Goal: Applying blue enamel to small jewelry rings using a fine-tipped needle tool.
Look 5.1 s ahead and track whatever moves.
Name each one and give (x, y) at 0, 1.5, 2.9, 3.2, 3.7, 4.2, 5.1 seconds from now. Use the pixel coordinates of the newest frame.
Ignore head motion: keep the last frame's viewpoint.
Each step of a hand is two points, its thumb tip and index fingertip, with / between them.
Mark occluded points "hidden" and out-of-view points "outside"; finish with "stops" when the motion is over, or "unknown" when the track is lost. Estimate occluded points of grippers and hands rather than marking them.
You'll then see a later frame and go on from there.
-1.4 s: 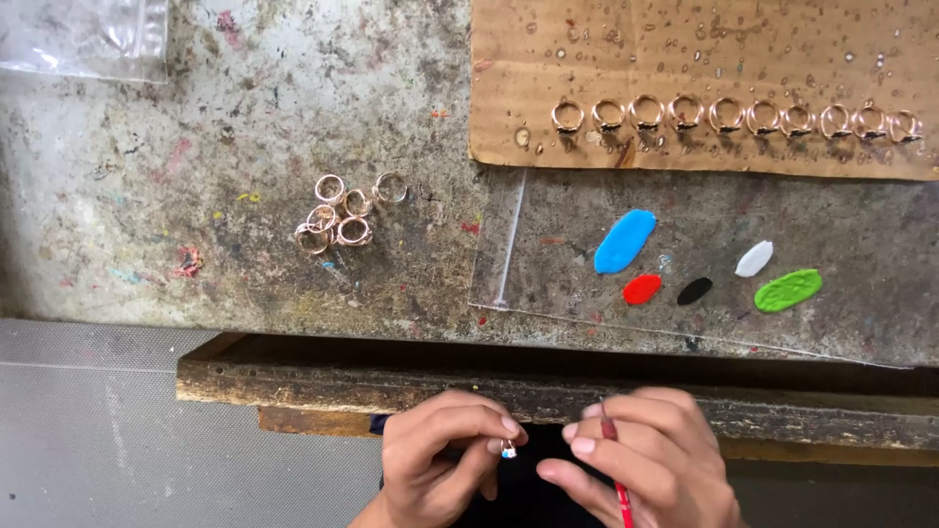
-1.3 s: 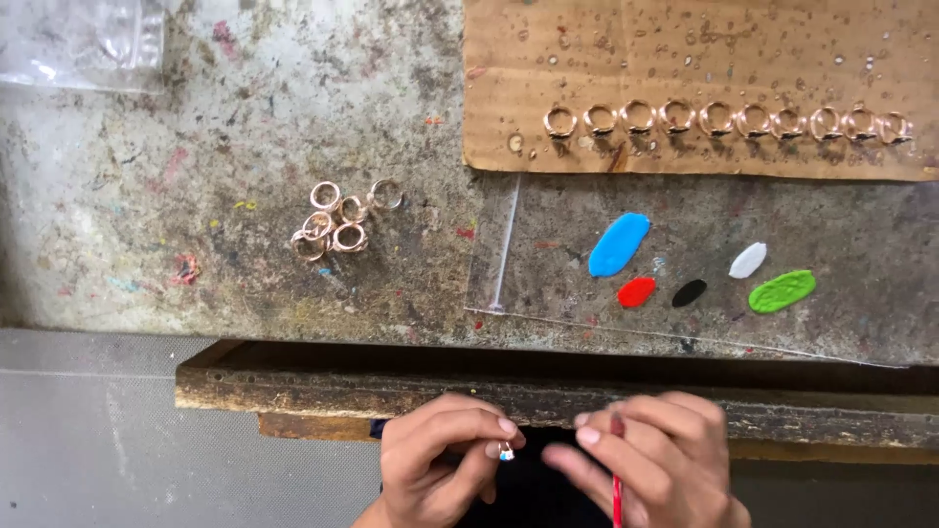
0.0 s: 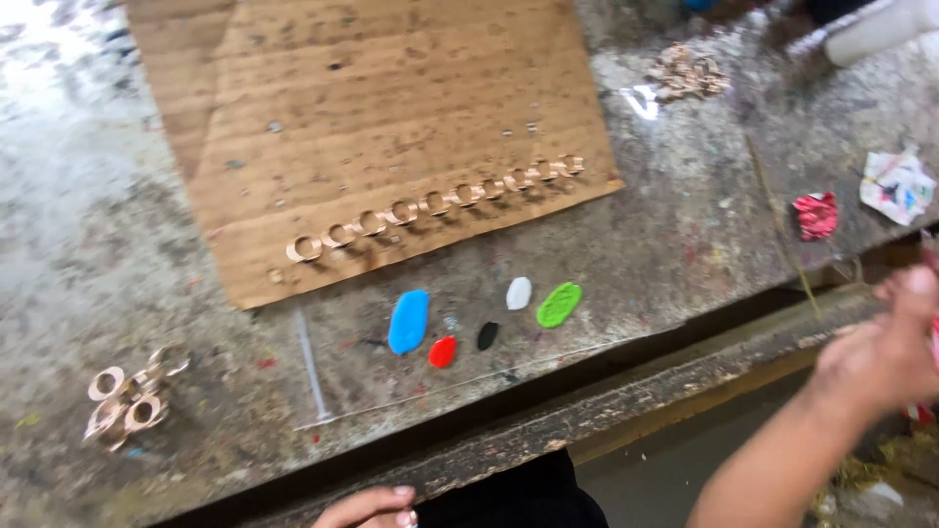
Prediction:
red-handled needle tool: (933, 315) (466, 510) (444, 503) (446, 506) (418, 507) (415, 505) (433, 500)
rose-gold ring: (409, 518) (393, 501) stops
left hand: outside/(409, 503) (381, 516)/(394, 505) (373, 524)/(394, 497) (374, 521)/(394, 496) (378, 527)/(395, 492) outside/(394, 492) (373, 525)/(397, 495)
right hand: (915, 274)/(903, 291) (404, 509)/(418, 513) (411, 504)/(413, 505) (412, 506)/(417, 505) (418, 523)/(420, 508) (421, 520)/(419, 511) (422, 513)/(423, 499)

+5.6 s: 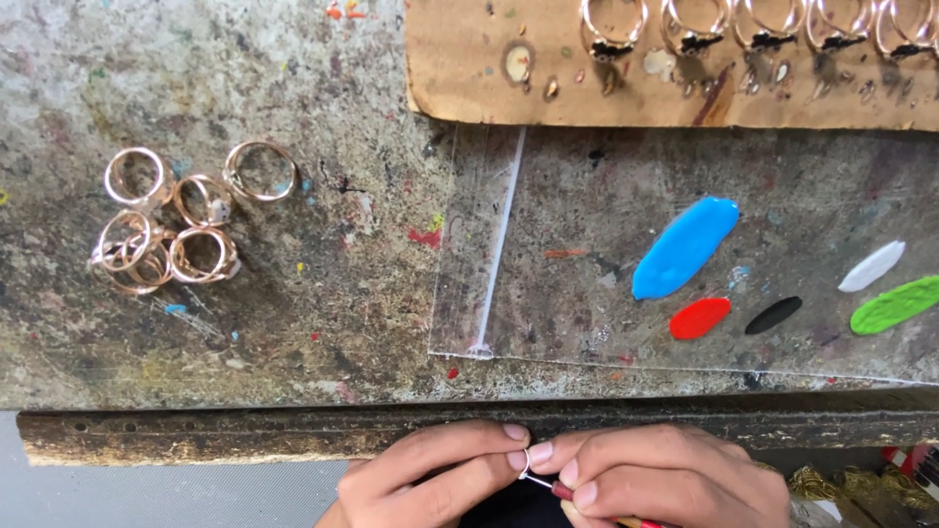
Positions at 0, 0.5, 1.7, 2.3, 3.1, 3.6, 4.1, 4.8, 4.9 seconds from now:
red-handled needle tool: (587, 500) (570, 495) (568, 498) (564, 498) (582, 508) outside outside outside outside
rose-gold ring: (522, 463) (523, 464) (524, 464) (523, 463) (525, 488) outside outside outside outside
left hand: (496, 500)/(525, 458) (501, 493)/(530, 459) (501, 496)/(528, 459) (497, 500)/(525, 459) (489, 502)/(522, 482) outside/(519, 527) outside outside outside
right hand: (553, 495)/(575, 495) (571, 513)/(578, 502) (579, 527)/(574, 508) (575, 525)/(570, 508) outside/(600, 510) outside outside outside outside

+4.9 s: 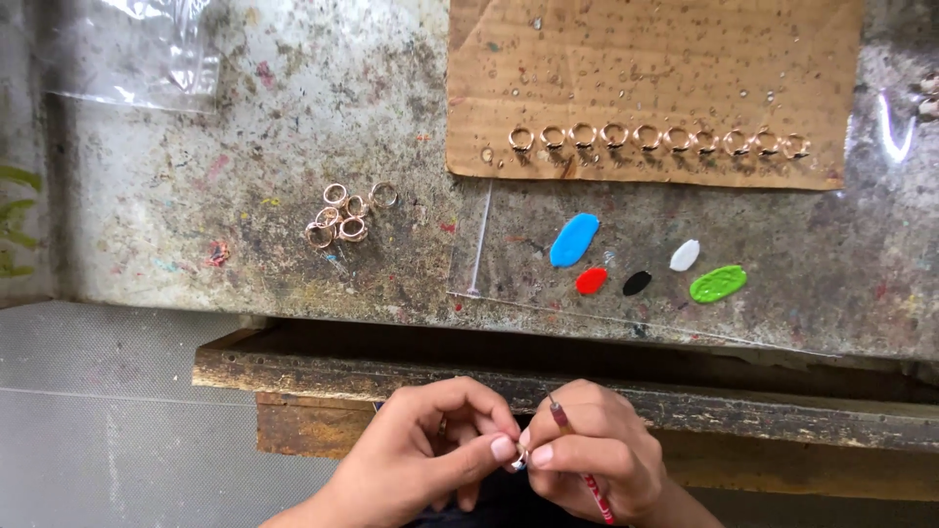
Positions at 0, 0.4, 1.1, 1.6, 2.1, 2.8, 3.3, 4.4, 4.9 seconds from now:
red-handled needle tool: (581, 459) (610, 464) (593, 425) (592, 434) (589, 435) (592, 439) (594, 438) (793, 442) outside
rose-gold ring: (519, 458) (542, 354) (493, 105) (489, 114) (486, 130) (492, 143) (492, 142) stops
left hand: (515, 444)/(515, 439) (526, 330)/(538, 344) (473, 64)/(491, 84) (465, 74)/(484, 92) (479, 100)/(487, 98) (466, 88)/(482, 113) (482, 88)/(488, 115) (372, 347)/(349, 349) unknown
right hand: (531, 465)/(546, 453) (544, 450)/(577, 460) (537, 431)/(562, 446) (533, 431)/(559, 445) (534, 431)/(558, 444) (533, 430)/(560, 444) (536, 431)/(561, 443) (782, 446)/(810, 454) outside

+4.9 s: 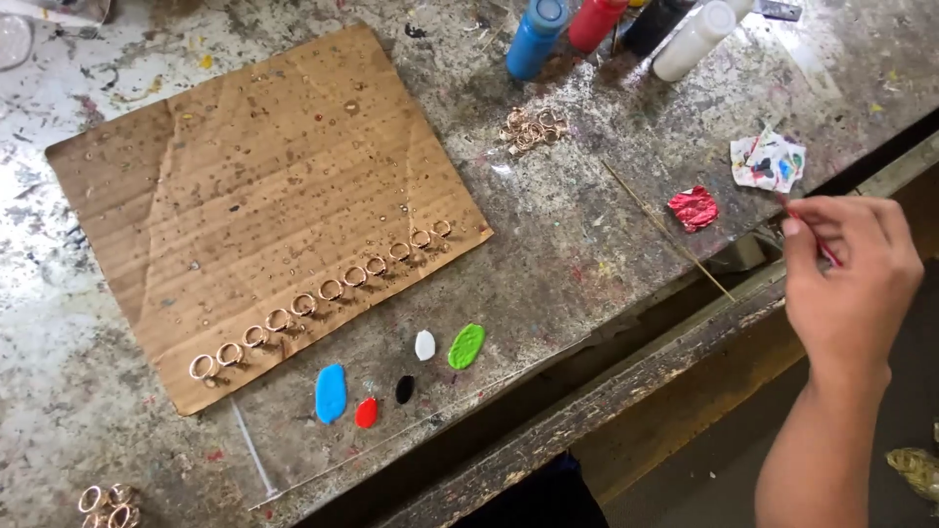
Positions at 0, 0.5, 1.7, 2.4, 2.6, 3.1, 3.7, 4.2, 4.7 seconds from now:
red-handled needle tool: (816, 241) hidden (373, 426) (375, 428) (374, 427) (381, 438) outside outside outside
right hand: (796, 219)/(795, 208) (838, 240)/(816, 222) (329, 420)/(337, 416) (328, 422)/(337, 416) (327, 424)/(337, 418) (343, 437)/(352, 427) outside outside outside

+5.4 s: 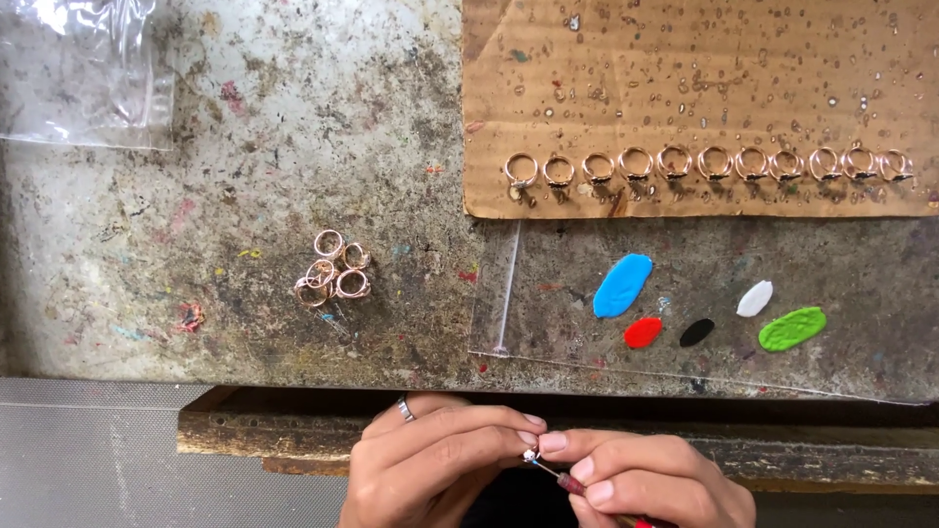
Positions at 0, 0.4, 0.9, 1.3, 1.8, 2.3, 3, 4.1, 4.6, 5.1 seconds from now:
red-handled needle tool: (590, 494) (582, 490) (756, 386) (742, 381) (587, 485) (595, 489) (590, 484) (573, 478) stops
rose-gold ring: (531, 450) (534, 448) (539, 441) (534, 430) stops
left hand: (517, 452)/(535, 444) (518, 452)/(536, 443) (530, 434)/(539, 437) (533, 423)/(536, 427) (510, 429)/(519, 430) (508, 430)/(519, 428) (513, 432)/(522, 427) stops
right hand: (562, 500)/(590, 493) (564, 504)/(605, 503) (677, 317)/(707, 337) (673, 319)/(695, 339) (578, 502)/(606, 500) (560, 484)/(585, 476) stops

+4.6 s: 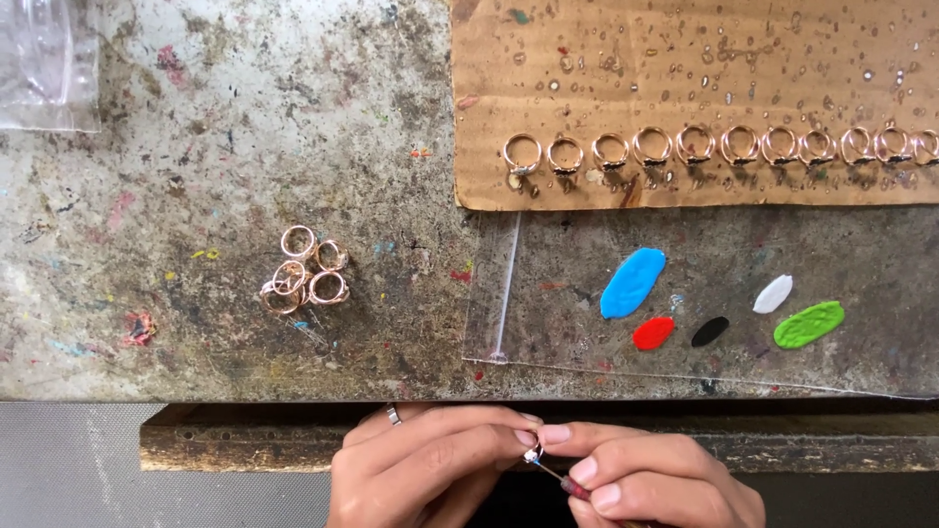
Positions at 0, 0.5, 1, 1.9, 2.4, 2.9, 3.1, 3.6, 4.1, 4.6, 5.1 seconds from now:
red-handled needle tool: (578, 491) (578, 489) (574, 486) (569, 488) (569, 489) (596, 501) (668, 479) (759, 427) (803, 496) (603, 501) (599, 497)
right hand: (563, 509)/(600, 500) (562, 507)/(599, 499) (558, 508)/(596, 503) (560, 520)/(593, 506) (562, 523)/(594, 507) (586, 521)/(636, 518) (651, 484)/(704, 489) (662, 344)/(690, 366) (696, 457)/(723, 444) (563, 489)/(600, 494) (554, 489)/(588, 489)

